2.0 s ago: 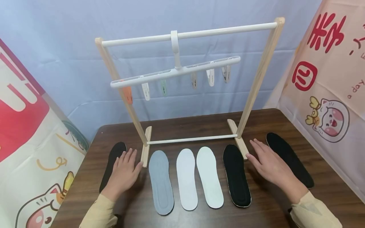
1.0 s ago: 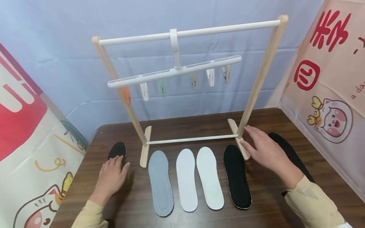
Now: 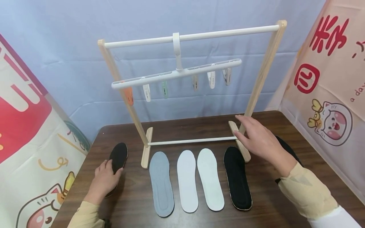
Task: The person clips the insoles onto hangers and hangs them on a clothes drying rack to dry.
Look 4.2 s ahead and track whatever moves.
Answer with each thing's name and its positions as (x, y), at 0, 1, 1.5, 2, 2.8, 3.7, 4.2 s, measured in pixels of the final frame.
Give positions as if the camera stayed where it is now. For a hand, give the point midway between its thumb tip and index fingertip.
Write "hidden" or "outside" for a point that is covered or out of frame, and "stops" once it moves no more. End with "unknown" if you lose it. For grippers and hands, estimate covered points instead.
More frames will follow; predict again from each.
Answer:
right hand: (239, 124) (238, 103) (236, 93) (237, 84) (231, 72) stops

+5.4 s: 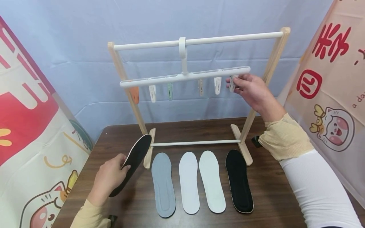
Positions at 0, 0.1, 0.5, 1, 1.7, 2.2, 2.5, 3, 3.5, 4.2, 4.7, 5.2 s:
black insole: (132, 163) (135, 163) (145, 161) (157, 158) (167, 157) (173, 157) (176, 156) (181, 155) (187, 153) (194, 150) (200, 147) (204, 145)
left hand: (132, 164) (135, 164) (145, 161) (158, 160) (168, 159) (173, 159) (176, 158) (180, 157) (185, 156) (193, 152) (198, 149) (203, 148)
right hand: (236, 78) (236, 79) (239, 81) (243, 82) (243, 86) stops

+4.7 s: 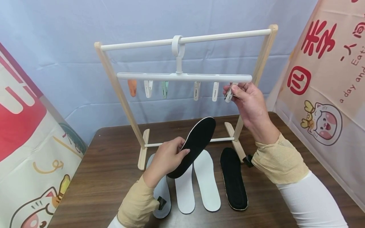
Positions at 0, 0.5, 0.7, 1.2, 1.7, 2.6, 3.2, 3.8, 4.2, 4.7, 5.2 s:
black insole: (193, 147) (197, 145) (199, 144) (202, 141) (206, 137) (210, 134) (211, 133) (212, 133) (214, 131) stops
left hand: (192, 149) (196, 147) (197, 146) (201, 143) (204, 139) (208, 136) (209, 134) (210, 134) (212, 133) stops

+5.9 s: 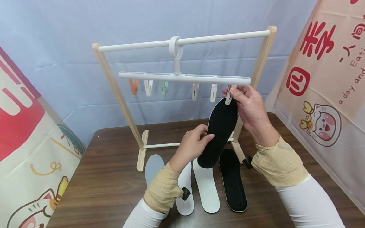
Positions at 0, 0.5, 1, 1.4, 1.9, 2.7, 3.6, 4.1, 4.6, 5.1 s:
gray insole: (153, 170) (153, 170) (153, 170) (153, 170) (153, 170) (153, 170) (153, 170) (153, 170) (153, 170) (152, 193)
left hand: (216, 134) (218, 135) (219, 135) (214, 135) (201, 139) (183, 146) (161, 166) (157, 172) (154, 176) (152, 184)
right hand: (234, 87) (235, 88) (235, 88) (232, 89) (229, 92) (228, 95) (233, 100) (238, 103) (243, 106) (241, 108)

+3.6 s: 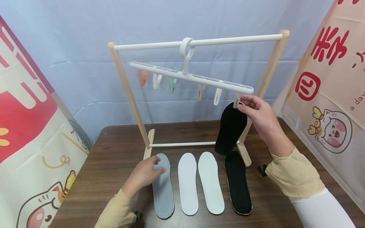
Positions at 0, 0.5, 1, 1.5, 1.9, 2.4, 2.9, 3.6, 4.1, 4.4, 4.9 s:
gray insole: (163, 186) (163, 186) (163, 186) (163, 186) (163, 185) (163, 184) (160, 182) (161, 178) (164, 176) (166, 175) (169, 171)
left hand: (167, 164) (163, 170) (160, 174) (158, 182) (160, 183) (161, 178) (160, 172) (162, 168) (165, 166) (167, 164) (171, 161)
right hand: (243, 102) (247, 104) (252, 108) (250, 110) (247, 108) (243, 107) (242, 106) (239, 103) (236, 100) (235, 99) (232, 96)

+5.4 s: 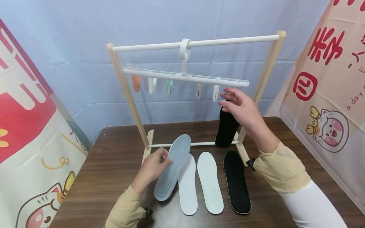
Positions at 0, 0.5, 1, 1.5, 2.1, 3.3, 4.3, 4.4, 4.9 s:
gray insole: (173, 167) (176, 164) (180, 161) (185, 157) (190, 152) (198, 144) (202, 139) (202, 139) (204, 136)
left hand: (174, 158) (177, 156) (181, 152) (186, 149) (190, 144) (198, 137) (200, 133) stops
right hand: (226, 95) (224, 93) (221, 90) (221, 88) stops

